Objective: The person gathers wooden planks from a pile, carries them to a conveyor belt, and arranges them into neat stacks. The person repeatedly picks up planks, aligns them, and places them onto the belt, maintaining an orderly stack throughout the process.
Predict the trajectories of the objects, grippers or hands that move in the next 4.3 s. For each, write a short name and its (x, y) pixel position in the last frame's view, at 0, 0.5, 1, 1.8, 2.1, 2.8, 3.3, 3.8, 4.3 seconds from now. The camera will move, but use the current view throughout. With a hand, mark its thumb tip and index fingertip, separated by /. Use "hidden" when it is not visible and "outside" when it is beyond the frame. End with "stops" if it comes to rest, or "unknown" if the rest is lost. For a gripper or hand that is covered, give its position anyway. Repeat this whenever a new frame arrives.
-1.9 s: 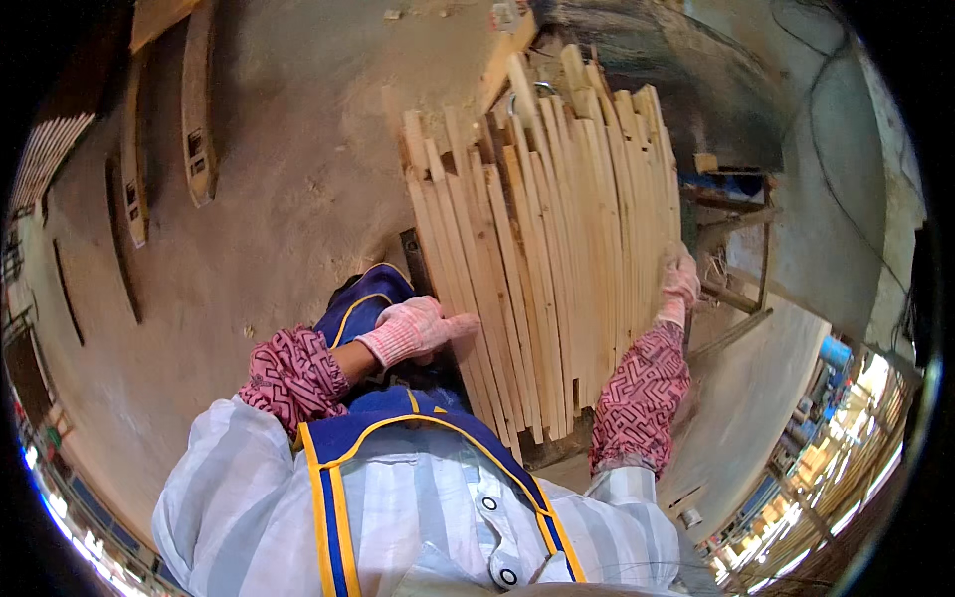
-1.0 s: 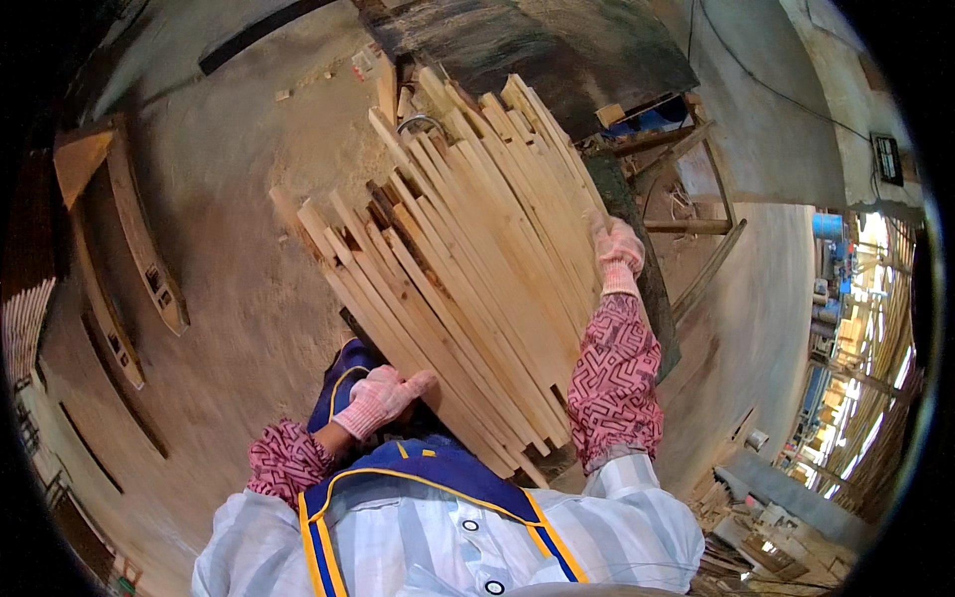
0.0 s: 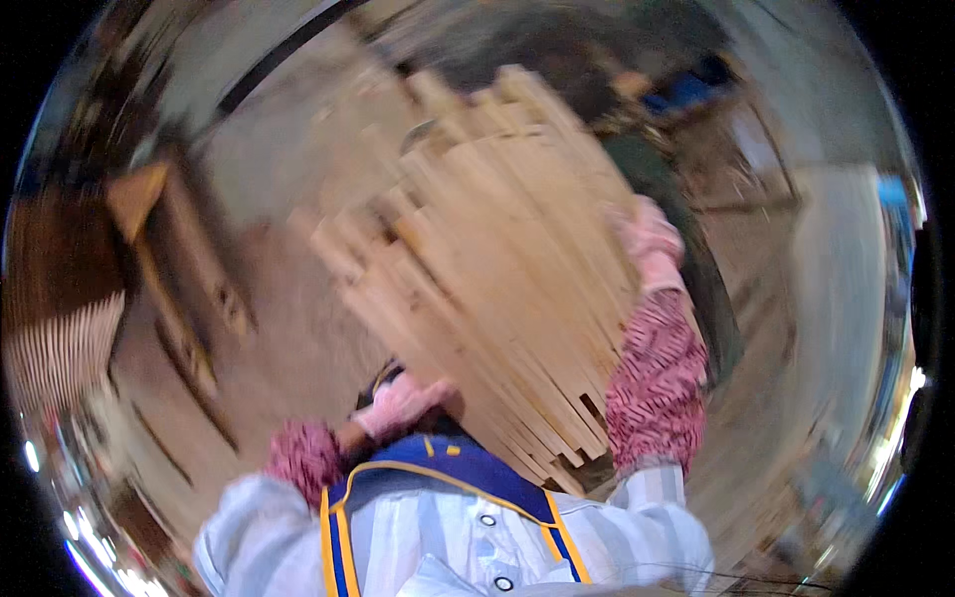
bundle of pale wooden slats: (489, 276) (518, 244) (525, 275) (510, 283) stops
left hand: (438, 399)/(441, 391) (475, 374)/(440, 379) (476, 392)/(436, 397) (405, 299)/(381, 262) (406, 327)/(390, 299) (419, 348)/(427, 333) (446, 420)/(454, 415) (439, 409)/(444, 404) (448, 407)/(449, 403)
right hand: (606, 212)/(635, 198) (651, 177)/(661, 175) (654, 201)/(670, 192) (645, 191)/(659, 199) (641, 187)/(657, 194) (676, 262)/(689, 253) (587, 490)/(594, 482) (587, 487)/(590, 482) (582, 484)/(585, 475)

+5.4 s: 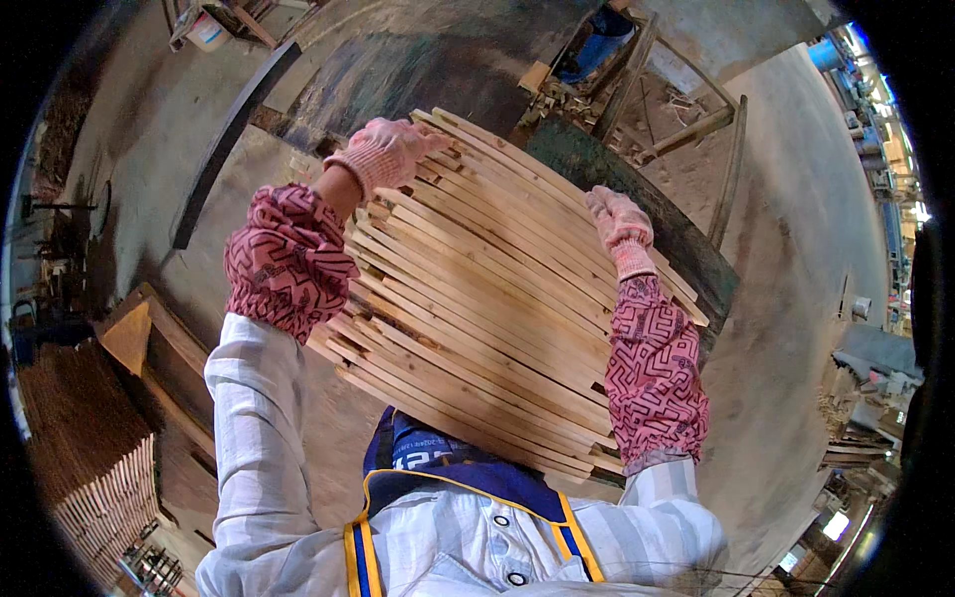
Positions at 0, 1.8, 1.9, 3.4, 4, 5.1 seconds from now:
left hand: (413, 166)/(440, 140) (419, 171)/(442, 140) (419, 169)/(443, 139) (285, 191)/(280, 188) (307, 183)/(303, 178) (451, 452)/(432, 440)
right hand: (589, 197)/(600, 187) (586, 202)/(595, 192) (586, 202)/(596, 192) (606, 210)/(614, 208) (603, 218)/(616, 213) (586, 192)/(602, 188)

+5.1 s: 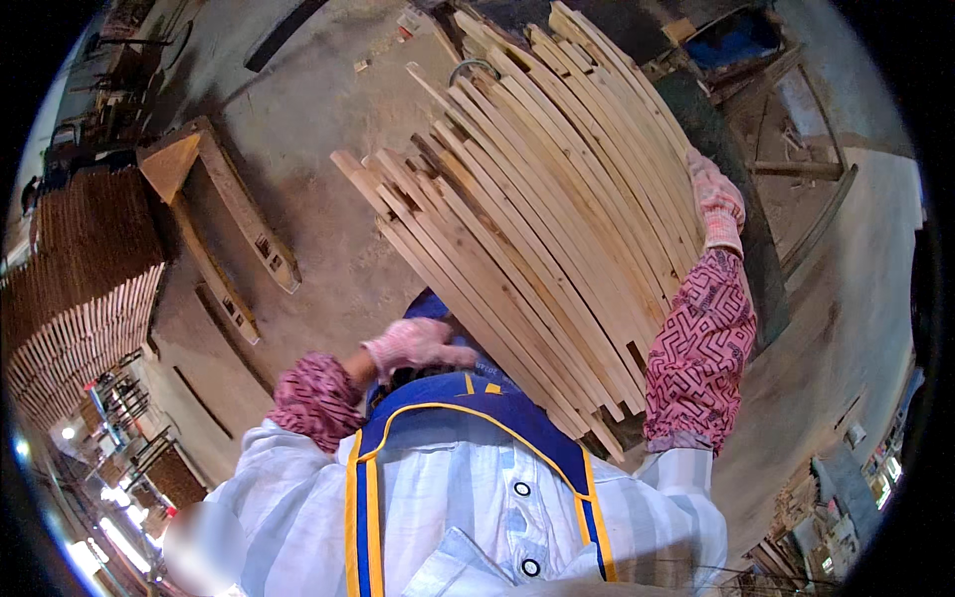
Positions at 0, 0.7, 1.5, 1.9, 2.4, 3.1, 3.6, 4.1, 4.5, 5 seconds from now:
bundle of pale wooden slats: (545, 224) (569, 215) (572, 226) (576, 222) (584, 227) (590, 229) (585, 224) (586, 232) (582, 238) (582, 239)
dark green sliding saw table: (739, 187) (762, 222) (773, 229) (780, 212) (781, 207) (781, 231) (781, 262) (781, 287) (776, 302) (775, 291)
left hand: (467, 357)/(449, 340) (478, 337)/(508, 318) (476, 320)/(501, 300) (475, 335)/(504, 311) (491, 338)/(504, 305) (508, 323)/(492, 305) (513, 308)/(501, 292) (518, 307)/(512, 305) (515, 302)/(518, 285) (501, 314)/(508, 290)
right hand: (690, 152)/(704, 158) (702, 154)/(712, 171) (706, 139)/(717, 159) (717, 140)/(725, 167) (719, 145)/(728, 166) (728, 136)/(736, 160) (727, 134)/(738, 159) (735, 131)/(748, 160) (737, 128)/(744, 144) (720, 131)/(734, 153)

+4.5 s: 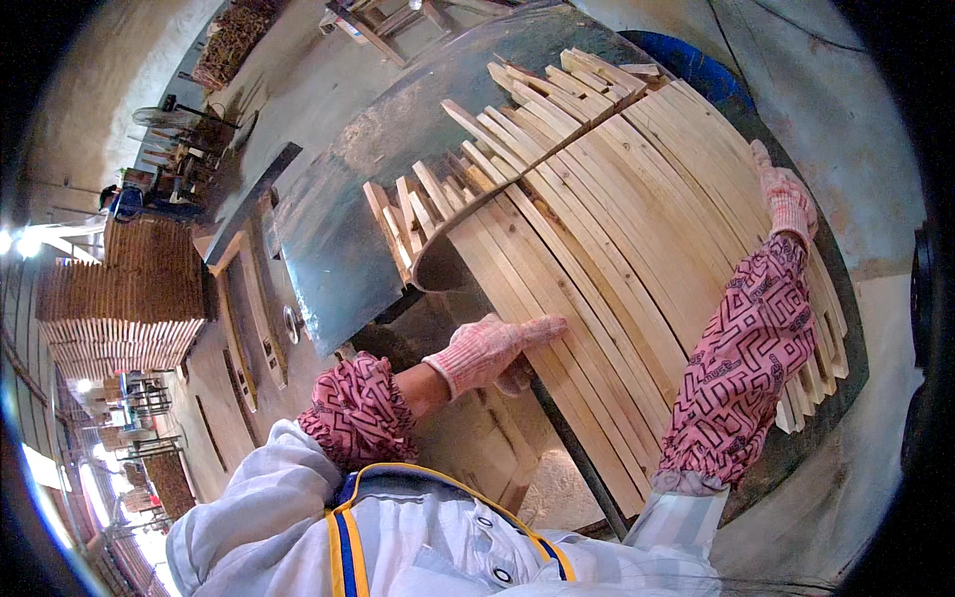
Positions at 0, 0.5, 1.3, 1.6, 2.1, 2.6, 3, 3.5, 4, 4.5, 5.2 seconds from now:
bundle of pale wooden slats: (619, 276) (622, 276) (599, 290) (600, 294) (585, 294) (613, 300) stops
dark green sliding saw table: (833, 284) (830, 248) (771, 211) (769, 229) (838, 341) stops
wooden slat with brown bark edge: hidden hidden (540, 321) (545, 328) (569, 334) (569, 334) (569, 334) (578, 341) (555, 324) (478, 308) (724, 140)
left hand: (543, 340)/(549, 329) (526, 357)/(538, 334) (492, 376)/(519, 344) (503, 374)/(521, 348) (476, 337)/(474, 351) (464, 221)/(465, 218) (467, 228)/(468, 223) (471, 234)/(474, 228) (461, 197)/(467, 194) (401, 174)/(424, 149) (508, 353)/(521, 294)
right hand: (759, 149)/(771, 175) (744, 154)/(764, 187) (702, 155)/(724, 181) (706, 166)/(728, 189) (707, 187)/(726, 186) (692, 477)/(685, 484) (651, 473)/(663, 476) (640, 453)/(644, 464) (664, 431)/(657, 423) (564, 481)/(582, 467) (765, 214)/(778, 202)

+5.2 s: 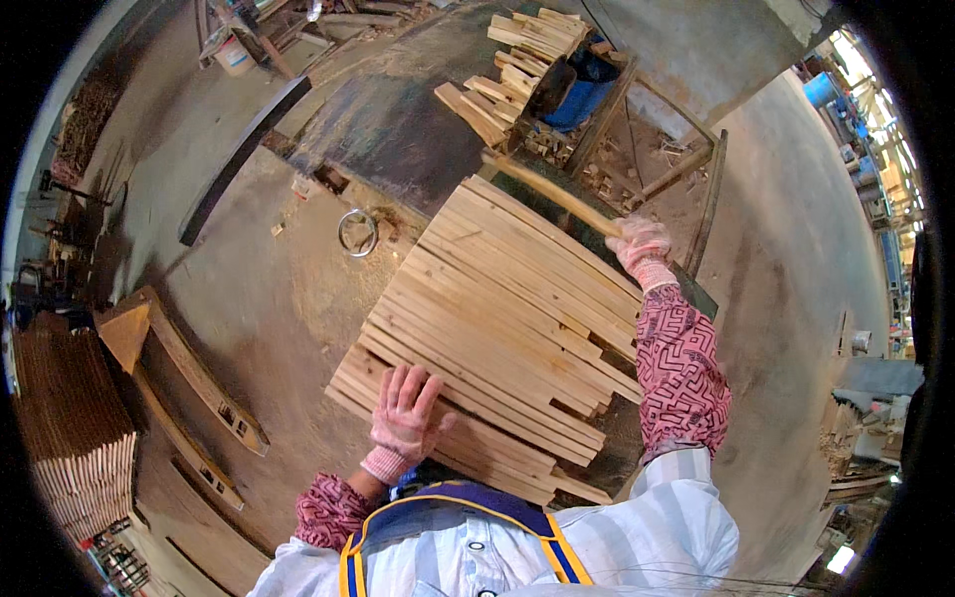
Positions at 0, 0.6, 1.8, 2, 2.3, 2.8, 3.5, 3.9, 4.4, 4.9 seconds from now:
bundle of pale wooden slats: (492, 340) (492, 340) (489, 315) (482, 321) (483, 329) (500, 338) stops
dark green sliding saw table: (600, 227) (600, 227) (614, 210) (610, 205) (601, 209) (545, 179) stops
wooden slat with brown bark edge: (564, 197) (533, 201) (544, 188) (544, 190) (543, 195) (542, 204) (562, 214) stops
yellowish wooden slat: hidden hidden hidden hidden hidden (510, 287) (511, 301) (531, 292) (520, 335) (623, 278)
left hand: (446, 421)/(440, 383) (445, 420)/(440, 378) (456, 399)/(447, 364) (452, 401)/(445, 363) (462, 407)/(447, 365) (429, 285)/(413, 256) (417, 238)/(413, 224) (415, 238)/(422, 219) (426, 276)/(428, 268) (448, 368)/(443, 341)
right hand: (609, 241)/(620, 222) (585, 240)/(583, 235) (577, 222)/(588, 217) (579, 222)/(588, 217) (578, 229)/(588, 223) (578, 232)/(587, 231) (592, 360)/(600, 348) (640, 356)/(637, 354) (644, 386)/(637, 371) (629, 300)/(641, 280)

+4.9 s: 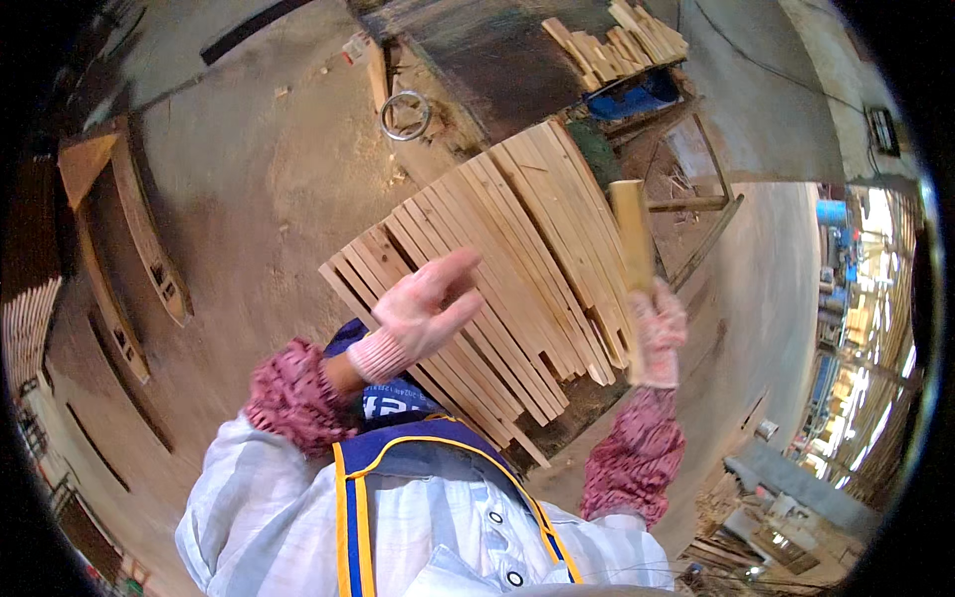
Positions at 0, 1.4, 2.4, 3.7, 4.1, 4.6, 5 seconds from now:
bundle of pale wooden slats: (492, 276) (523, 287) (510, 290) (514, 299) stops
long pale wooden slat: hidden hidden hidden (548, 301) (548, 301) (546, 302) (590, 327)
left hand: (466, 296)/(468, 265) (440, 408)/(433, 398) (439, 397)/(437, 389) (462, 396)/(492, 357) (455, 395)/(479, 352) (468, 354)/(482, 311) (475, 360)/(485, 318)
right hand: (633, 298)/(646, 285) (637, 230)/(641, 232) (621, 232)/(631, 229) (550, 454)/(552, 450) (566, 446)/(567, 440) (601, 369)/(591, 360) (641, 387)/(628, 377)

